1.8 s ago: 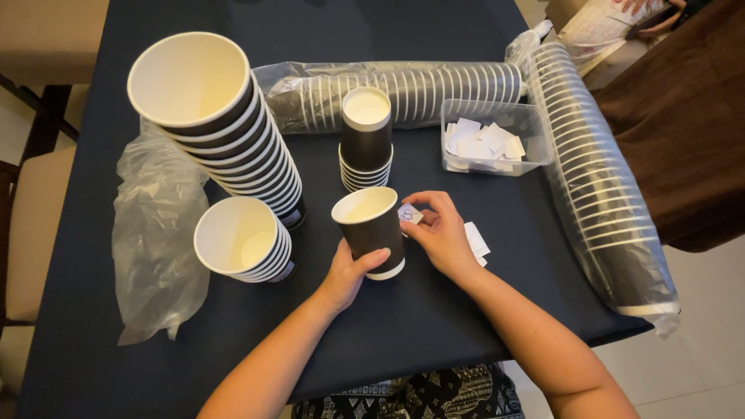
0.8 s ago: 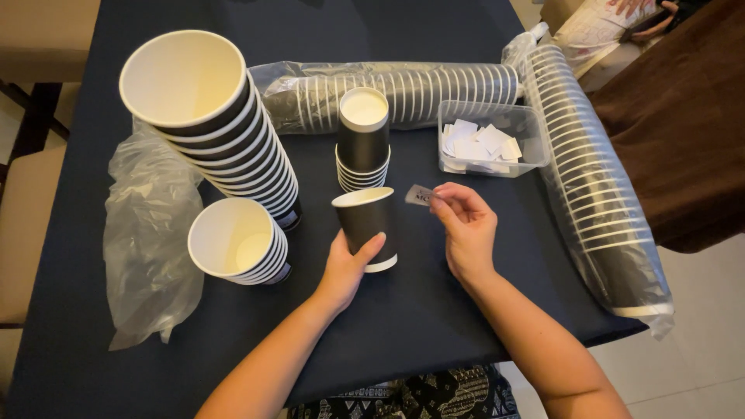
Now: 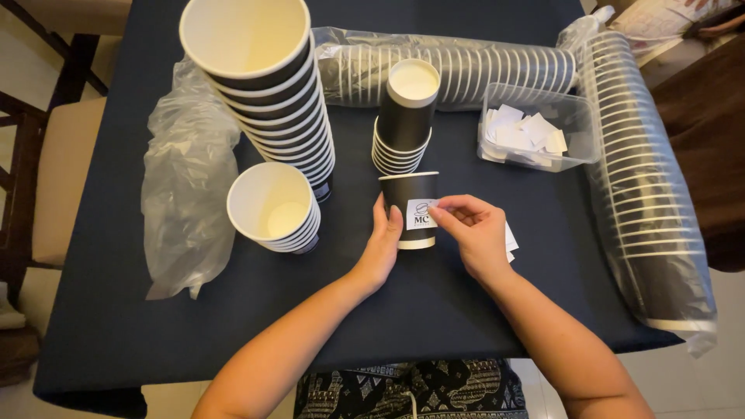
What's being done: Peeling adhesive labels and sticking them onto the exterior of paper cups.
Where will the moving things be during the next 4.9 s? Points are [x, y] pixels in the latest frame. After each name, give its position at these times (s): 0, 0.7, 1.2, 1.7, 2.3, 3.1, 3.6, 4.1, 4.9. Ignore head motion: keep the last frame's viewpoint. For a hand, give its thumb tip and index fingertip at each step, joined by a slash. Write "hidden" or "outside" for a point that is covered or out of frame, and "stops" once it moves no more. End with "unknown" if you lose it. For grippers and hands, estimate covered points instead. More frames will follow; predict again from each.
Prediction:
black paper cup: [411, 209] [412, 211] [418, 216] [410, 217] [216, 197] [266, 199] stops
white printed label: [421, 214] [420, 214] [425, 222] [406, 219] [281, 198] hidden hidden hidden hidden
white printed label: hidden hidden hidden hidden [474, 224] [469, 208] [468, 200] [441, 199] [407, 213]
left hand: [398, 207]/[388, 188] [412, 216]/[389, 188] [420, 220]/[397, 186] [396, 215]/[397, 191] [290, 213]/[194, 189] unknown
right hand: [428, 211]/[436, 203] [425, 212]/[434, 203] [434, 203]/[455, 197] [436, 209]/[455, 204] [462, 241]/[475, 221] [456, 218]/[464, 199] [459, 209]/[460, 190] [441, 203]/[446, 179] [422, 221]/[421, 211]

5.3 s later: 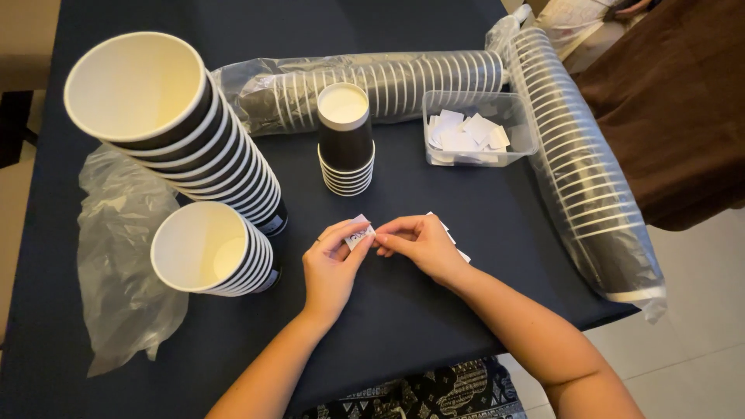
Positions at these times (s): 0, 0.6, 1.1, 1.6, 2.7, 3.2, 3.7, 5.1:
black paper cup: [345, 125] [345, 125] [345, 125] [345, 125] [345, 125] [345, 125] [345, 125] [456, 189]
white printed label: [359, 233] [358, 230] [358, 231] [360, 228] [364, 217] [392, 240] [387, 237] hidden
left hand: [371, 239]/[366, 225] [372, 239]/[366, 223] [372, 238]/[365, 223] [374, 237]/[366, 221] [346, 221]/[345, 227] [380, 245]/[379, 246] [372, 249]/[363, 221] [367, 199]/[298, 165]
right hand: [377, 240]/[373, 234] [380, 238]/[373, 234] [380, 238]/[373, 232] [381, 235]/[376, 231] [409, 202]/[407, 205] [410, 204]/[396, 206] [394, 229]/[392, 223] [440, 215]/[548, 216]

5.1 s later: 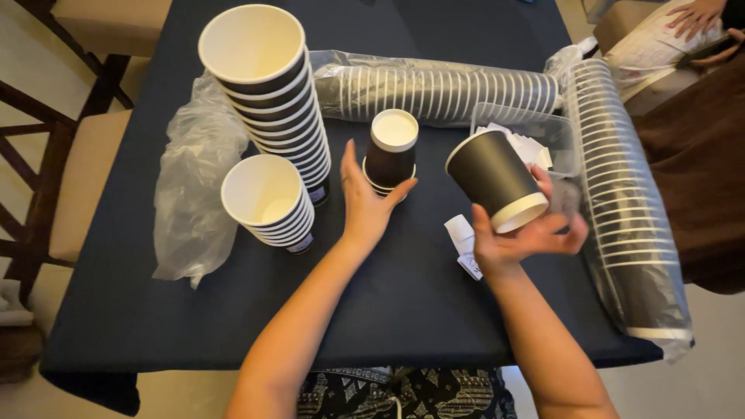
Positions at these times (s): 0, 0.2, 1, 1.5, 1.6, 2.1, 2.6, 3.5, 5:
black paper cup: [497, 179] [478, 187] [385, 207] [390, 209] [392, 213] [394, 215] [395, 216] [401, 215] [417, 233]
white printed label: hidden [543, 248] [454, 179] [448, 206] [436, 215] [418, 226] [416, 225] [417, 223] [425, 238]
left hand: [409, 185]/[354, 144] [403, 216]/[379, 184] [402, 226]/[386, 189] [413, 234]/[388, 196] [416, 237]/[387, 200] [429, 243]/[400, 204] [429, 245]/[401, 208] [417, 233]/[404, 208] [417, 247]/[403, 210]
right hand: [476, 206]/[581, 221] [452, 221]/[557, 245] [424, 233]/[472, 185] [454, 209]/[461, 212] [443, 214]/[448, 219] [427, 223]/[433, 238] [426, 226]/[430, 236] [418, 225]/[448, 201] [444, 204]/[457, 219]

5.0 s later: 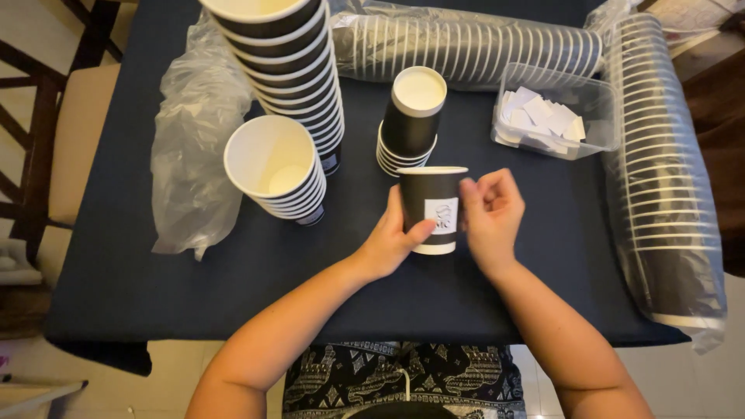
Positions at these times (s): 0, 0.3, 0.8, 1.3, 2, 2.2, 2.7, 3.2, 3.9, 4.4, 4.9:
black paper cup: [432, 209] [371, 215] [221, 128] [269, 152] stops
white printed label: [441, 215] [435, 225] [289, 139] hidden hidden hidden hidden hidden hidden hidden hidden
white printed label: hidden [479, 205] [480, 211] [478, 192] [423, 188] [418, 184] [410, 184] stops
left hand: [432, 225]/[418, 184] [413, 254]/[380, 193] [293, 157]/[167, 159] [372, 242]/[314, 230] [419, 194]/[427, 180] [418, 194]/[422, 179] [421, 191]/[413, 168] [424, 195]/[415, 171] stops
right hand: [465, 179]/[477, 197] [487, 160]/[503, 166] [471, 206]/[477, 198] [472, 204]/[477, 189] [431, 194]/[435, 175] [430, 195]/[432, 188] [428, 194]/[428, 191] stops

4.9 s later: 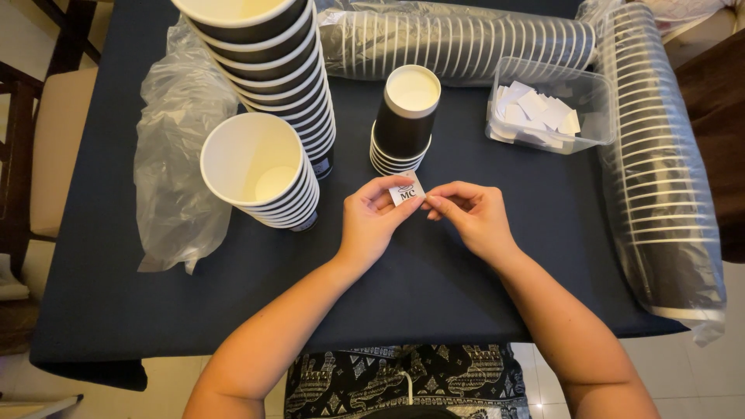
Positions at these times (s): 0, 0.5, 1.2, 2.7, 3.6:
black paper cup: [407, 109] [407, 109] [407, 109] [459, 181] [429, 179]
white printed label: [406, 191] [412, 194] [429, 188] [528, 184] [468, 248]
left hand: [423, 200]/[412, 178] [428, 205]/[420, 190] [421, 203]/[419, 202] [425, 182]/[424, 127] [401, 175]/[432, 170]
right hand: [429, 199]/[427, 199] [427, 203]/[426, 200] [523, 128]/[515, 130] [437, 211]/[489, 166] [416, 228]/[478, 237]

